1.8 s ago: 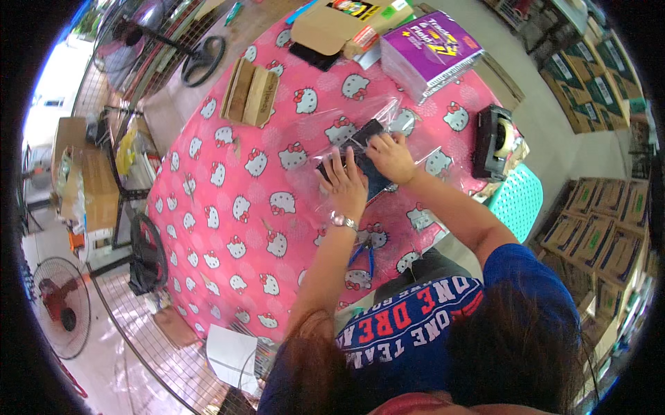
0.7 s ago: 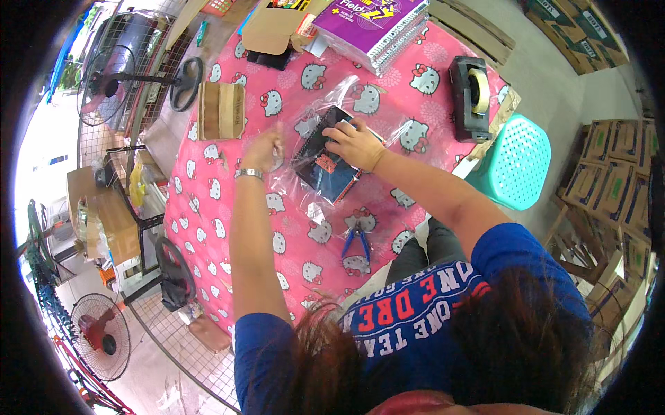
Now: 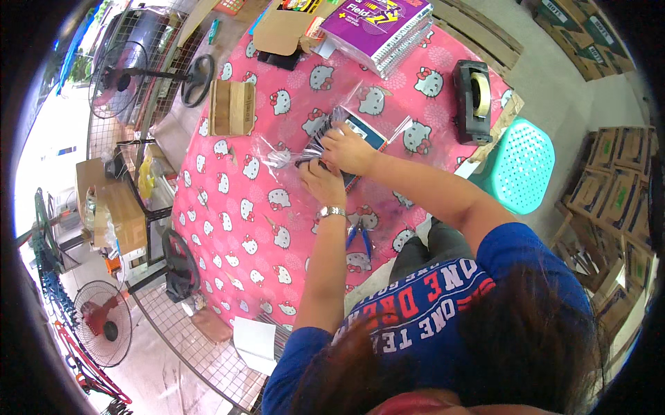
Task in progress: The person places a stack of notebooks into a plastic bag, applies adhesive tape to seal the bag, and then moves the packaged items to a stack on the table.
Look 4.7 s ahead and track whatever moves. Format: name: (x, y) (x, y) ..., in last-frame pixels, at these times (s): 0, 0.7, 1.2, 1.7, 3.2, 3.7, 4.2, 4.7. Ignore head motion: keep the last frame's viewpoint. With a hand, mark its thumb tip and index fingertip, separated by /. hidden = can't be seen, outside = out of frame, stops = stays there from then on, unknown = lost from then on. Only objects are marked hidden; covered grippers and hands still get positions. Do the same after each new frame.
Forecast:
stack of spiral notebooks: (348, 145) (344, 148) (346, 148) (346, 146) (337, 153) (348, 106) (353, 148) (350, 148)
clear plastic bag: (343, 143) (343, 145) (346, 145) (346, 144) (341, 148) (348, 96) (353, 130) (350, 144)
left hand: (332, 159)/(317, 151) (332, 158)/(327, 145) (338, 158)/(336, 154) (365, 173)/(336, 149) (312, 141)/(300, 142) (275, 118)/(312, 95) (307, 126)/(296, 117) (317, 186)/(309, 164)
right hand: (336, 157)/(332, 154) (355, 185)/(344, 168) (405, 158)/(407, 133) (486, 132)/(483, 132) (357, 184)/(333, 166) (376, 132)/(404, 96) (348, 90)/(348, 74) (368, 161)/(363, 151)

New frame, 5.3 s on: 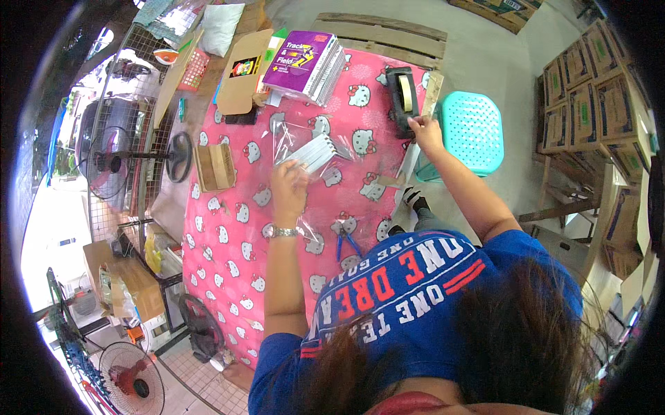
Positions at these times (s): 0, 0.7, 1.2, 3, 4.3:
stack of spiral notebooks: (310, 158) (310, 163) (303, 162) (304, 166) (312, 192)
clear plastic bag: (310, 153) (306, 161) (300, 153) (302, 162) (306, 188)
left hand: (306, 179)/(300, 169) (334, 182)/(319, 157) (278, 162)/(276, 147) (283, 168)/(279, 157) (280, 203)/(273, 200)
right hand: (403, 118)/(408, 118) (299, 155)/(300, 148) (294, 138)/(289, 122) (298, 130)/(301, 135) (314, 164)/(308, 156)

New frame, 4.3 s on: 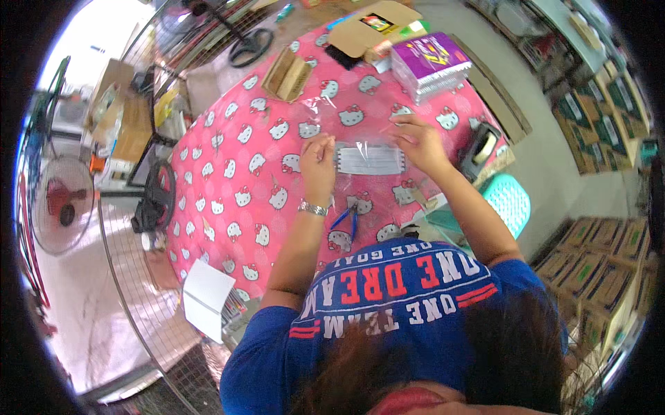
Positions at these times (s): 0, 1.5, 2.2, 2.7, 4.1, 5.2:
stack of spiral notebooks: (370, 160) (366, 161) (364, 163) (363, 164) (371, 161) (381, 144)
clear plastic bag: (368, 154) (362, 159) (362, 160) (362, 160) (371, 159) (381, 144)
left hand: (335, 148)/(331, 141) (390, 196)/(382, 163) (377, 193)/(376, 163) (362, 191)/(368, 173) (362, 161)/(356, 151) (329, 120)/(346, 126)
right hand: (391, 141)/(391, 131) (471, 173)/(470, 174) (401, 145)/(398, 147) (376, 156)/(388, 139) (471, 174)/(472, 177) (397, 136)/(404, 114)

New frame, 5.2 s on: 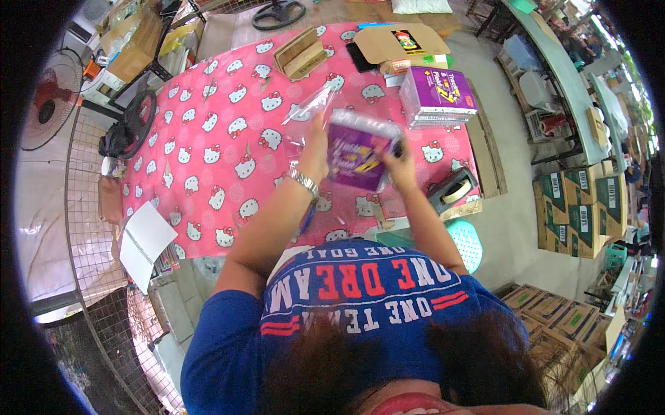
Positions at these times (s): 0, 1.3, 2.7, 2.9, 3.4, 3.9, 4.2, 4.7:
stack of spiral notebooks: (361, 153) (439, 86) stops
clear plastic bag: (361, 153) (439, 86) stops
stack of spiral notebooks: hidden (99, 280) (99, 280) (99, 280) (107, 273) (100, 260) (222, 209) (343, 174)
purple spiral notebook: (146, 243) (147, 253) (123, 242) (145, 249) (140, 253) (133, 268) (242, 200) hidden
left hand: (322, 112)/(334, 123) (160, 263)/(144, 248) (130, 277)/(132, 264) (129, 269)/(122, 255) (119, 251)/(130, 255) (132, 271)/(133, 252) (206, 189)/(219, 178) (327, 201)/(323, 178)
right hand: (378, 150)/(393, 132) (247, 179)/(240, 159) (96, 228)/(95, 226) (114, 248)/(111, 247) (132, 245)/(139, 247) (145, 234)/(115, 227) (285, 206)/(254, 186) (358, 197)/(363, 168)

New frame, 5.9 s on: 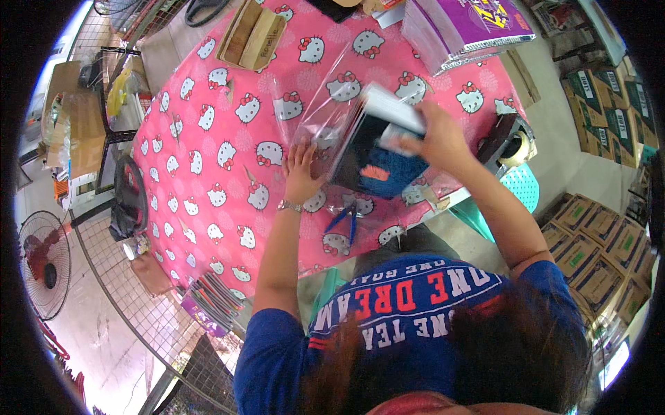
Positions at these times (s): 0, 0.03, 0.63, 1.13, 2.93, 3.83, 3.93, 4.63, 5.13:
stack of spiral notebooks: (380, 143) (376, 141) (357, 125) (358, 120) (360, 132) (353, 131) (361, 130) (348, 121) (336, 120)
clear plastic bag: (327, 119) (327, 119) (327, 119) (363, 159) (349, 125) (363, 130) (373, 130) (365, 123) (353, 120)
left hand: (325, 176)/(313, 145) (325, 178)/(312, 145) (334, 150)/(328, 145) (355, 214)/(334, 201) (385, 180)/(374, 150) (311, 162)/(308, 137) (350, 150)/(346, 114) (345, 132)/(340, 127) (341, 137)/(328, 115)
right hand: (393, 141)/(413, 116) (394, 129)/(415, 113) (375, 109)/(400, 119) (385, 211)/(382, 198) (332, 68)/(332, 60) (356, 129)/(347, 114) (356, 130)/(350, 120) (332, 175)/(335, 140) (490, 170)/(485, 170)

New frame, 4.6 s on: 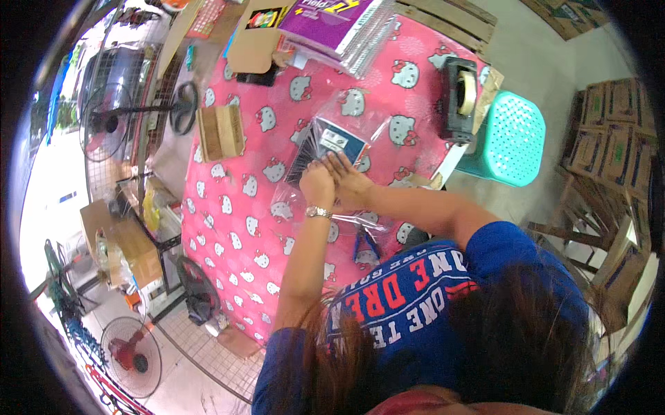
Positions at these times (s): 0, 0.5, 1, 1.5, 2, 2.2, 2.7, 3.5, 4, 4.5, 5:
stack of spiral notebooks: (327, 156) (323, 158) (331, 155) (329, 158) (336, 153) (331, 164) (335, 170) (337, 164) (341, 160) (332, 164) (334, 163)
clear plastic bag: (330, 154) (327, 153) (332, 153) (327, 157) (335, 155) (329, 165) (332, 173) (338, 159) (337, 155) (326, 154) (332, 164)
left hand: (324, 167)/(319, 165) (329, 171)/(309, 160) (355, 180)/(321, 160) (360, 188)/(327, 162) (288, 156)/(295, 159) (280, 166)/(299, 170) (285, 207)/(287, 192) (370, 191)/(336, 165) (382, 185)/(351, 157) (379, 185)/(355, 156) (323, 191)/(301, 140)
right hand: (333, 205)/(320, 177) (463, 124)/(461, 127) (377, 149)/(377, 154) (340, 157)/(342, 144) (355, 164)/(357, 170) (355, 127)/(357, 139) (372, 170)/(365, 160) (462, 128)/(462, 130) (363, 145)/(367, 149) (347, 159)/(350, 142) (343, 175)/(321, 142)

